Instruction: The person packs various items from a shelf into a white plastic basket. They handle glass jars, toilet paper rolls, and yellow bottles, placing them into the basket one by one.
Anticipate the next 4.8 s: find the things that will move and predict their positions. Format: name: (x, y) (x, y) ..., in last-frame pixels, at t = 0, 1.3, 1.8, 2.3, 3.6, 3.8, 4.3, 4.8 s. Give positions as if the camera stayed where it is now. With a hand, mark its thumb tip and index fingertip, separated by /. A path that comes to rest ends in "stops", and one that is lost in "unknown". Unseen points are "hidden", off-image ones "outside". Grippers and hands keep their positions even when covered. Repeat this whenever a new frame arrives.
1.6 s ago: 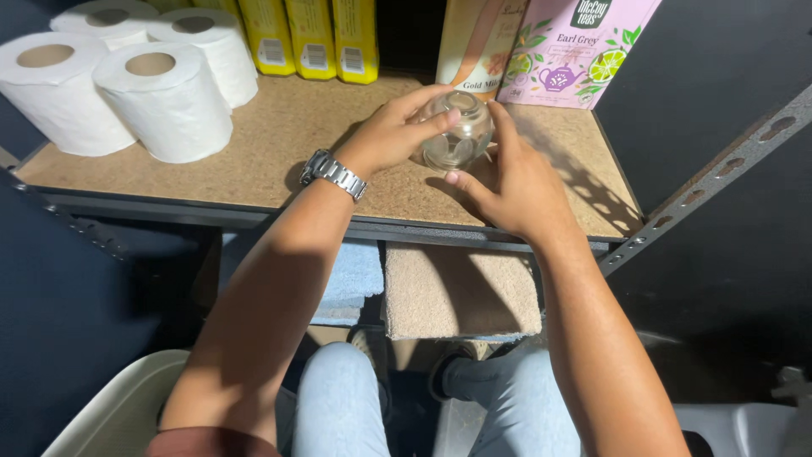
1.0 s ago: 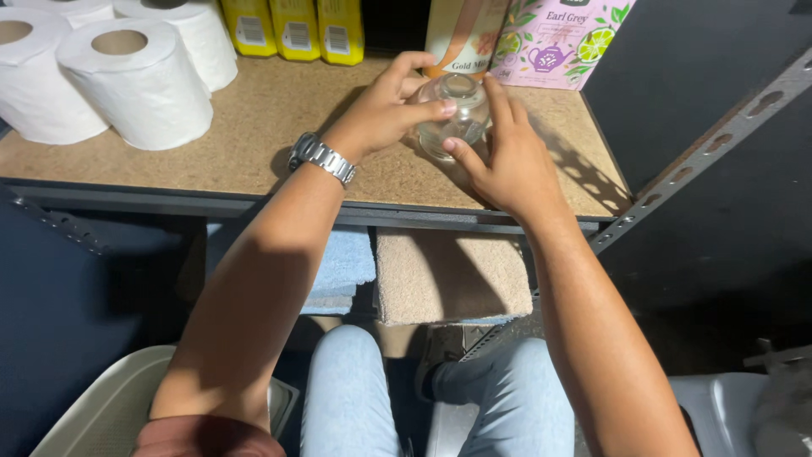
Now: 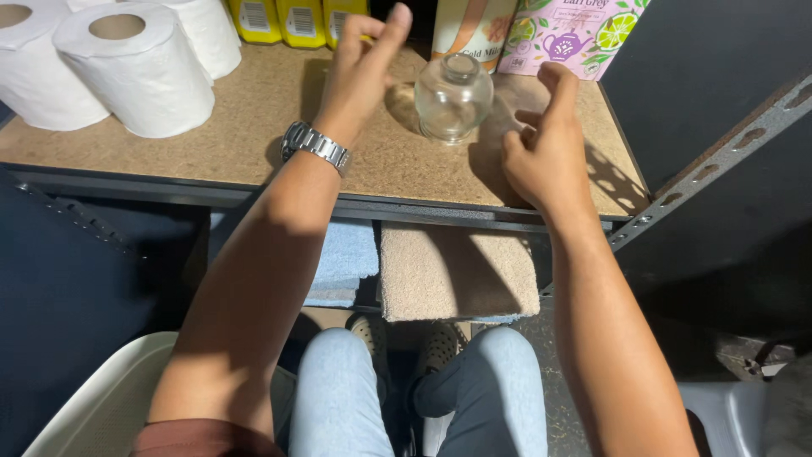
round clear glass jar: (453, 99) (453, 99) (365, 99) (68, 337) (149, 378) (144, 379) (146, 383) (148, 387)
left hand: (411, 26)/(395, 47) (380, 10)/(378, 30) (385, 109)/(351, 56) (131, 348)/(111, 345) (176, 387)/(127, 362) (177, 381)/(111, 358) (151, 228)/(47, 209) (173, 106)/(96, 53)
right hand: (504, 131)/(528, 70) (473, 120)/(490, 59) (354, 151)/(365, 62) (67, 386)/(27, 309) (251, 389)/(248, 359) (249, 397)/(251, 368) (249, 370)/(256, 346) (261, 370)/(262, 351)

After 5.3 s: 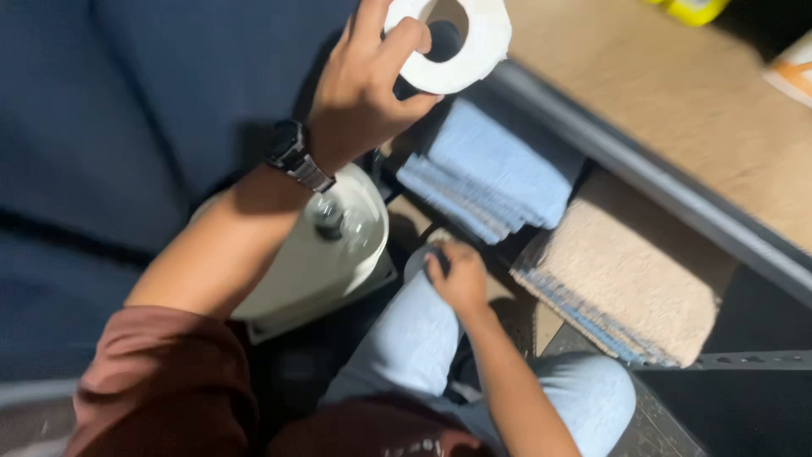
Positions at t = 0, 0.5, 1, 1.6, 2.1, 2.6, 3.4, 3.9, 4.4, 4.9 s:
white toilet paper roll: (450, 38) (293, 215) (297, 251) (318, 253) stops
white toilet paper roll: hidden hidden hidden hidden hidden hidden (503, 62) (303, 212) (260, 236) (279, 226)
left hand: (429, 85)/(415, 53) (296, 244)/(277, 224) (303, 276)/(288, 257) (323, 276)/(311, 256) (315, 219)/(318, 198) unknown
right hand: (430, 259)/(434, 247) (381, 246)/(389, 229) (310, 278)/(323, 268) (301, 279)/(311, 266) (339, 215)/(345, 196) (507, 119)/(543, 29) (521, 114)/(554, 73) (334, 221)/(338, 204) (283, 282)/(301, 271) (293, 290)/(309, 274)

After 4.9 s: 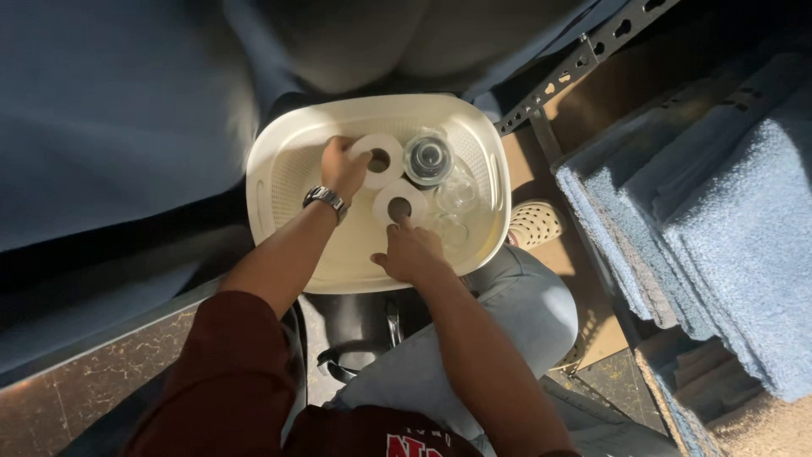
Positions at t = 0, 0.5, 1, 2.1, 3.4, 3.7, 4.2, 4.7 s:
white toilet paper roll: (377, 161) (379, 161) (415, 236) hidden hidden hidden hidden hidden
white toilet paper roll: outside outside outside hidden hidden (595, 442) (355, 173) (359, 151)
left hand: (366, 154)/(354, 141) (369, 156)/(350, 149) (565, 257)/(558, 206) unknown
right hand: (374, 257)/(396, 235) (374, 251)/(392, 237) (542, 306)/(584, 268) unknown

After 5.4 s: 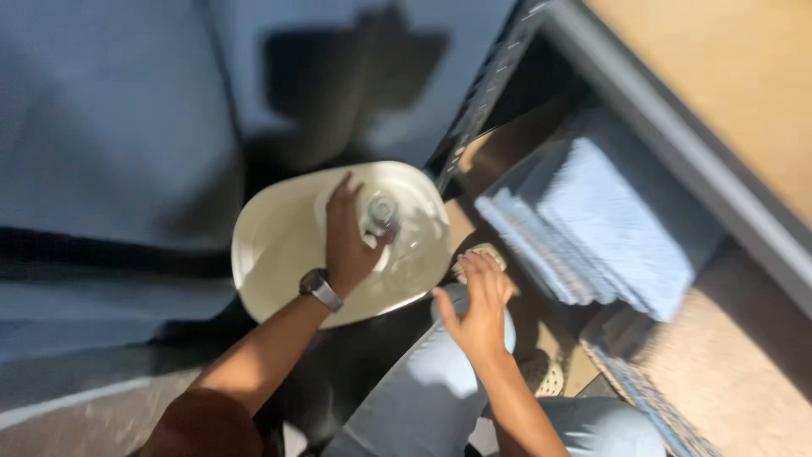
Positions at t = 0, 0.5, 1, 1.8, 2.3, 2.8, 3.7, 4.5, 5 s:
white toilet paper roll: outside outside (297, 70) (438, 181) (481, 196) (355, 258) (358, 263) stops
yellow bottle with white cap: (494, 95) (494, 95) (494, 95) (494, 95) (494, 95) (494, 95) (494, 95) (494, 95) outside
left hand: (392, 228)/(362, 188) (475, 70)/outside (318, 90)/(280, 61) (428, 197)/(409, 137) (443, 242)/(435, 156) (334, 256)/(333, 246) (359, 292)/(325, 232) outside outside
right hand: (435, 290)/(461, 260) (499, 237)/(545, 145) (372, 277)/(393, 188) (420, 199)/(483, 131) (449, 252)/(557, 173) (361, 293)/(374, 226) (374, 310)/(399, 266) outside outside

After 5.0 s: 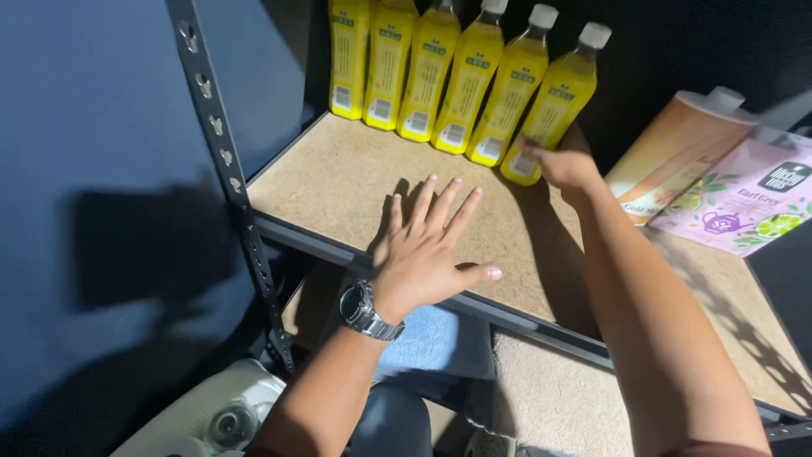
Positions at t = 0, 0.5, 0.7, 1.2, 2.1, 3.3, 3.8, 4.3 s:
yellow bottle with white cap: (556, 108) (516, 179) (475, 182) (178, 400) outside outside hidden hidden
left hand: (501, 273)/(478, 191) (492, 264)/(459, 181) (482, 304)/(415, 165) outside outside outside outside (472, 160)/(475, 94)
right hand: (513, 141)/(543, 122) (463, 236)/(495, 196) (414, 269)/(432, 215) outside outside outside outside (481, 138)/(536, 85)

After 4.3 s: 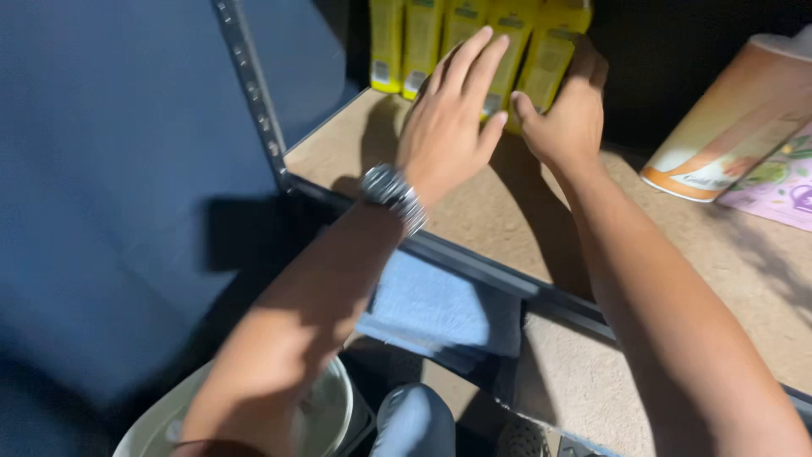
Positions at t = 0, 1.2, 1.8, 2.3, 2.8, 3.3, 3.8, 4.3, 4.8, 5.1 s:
yellow bottle with white cap: (548, 61) (610, 182) outside outside outside outside outside outside outside outside
left hand: (496, 119)/(495, 48) (598, 218)/(566, 151) outside/(594, 440) outside/(239, 441) outside outside/(162, 447) outside/(159, 443) outside/(144, 436) outside/(182, 445) (196, 455)/(181, 446)
right hand: (513, 102)/(572, 40) (545, 251)/(572, 203) (489, 433)/(505, 366) outside outside outside outside outside outside outside

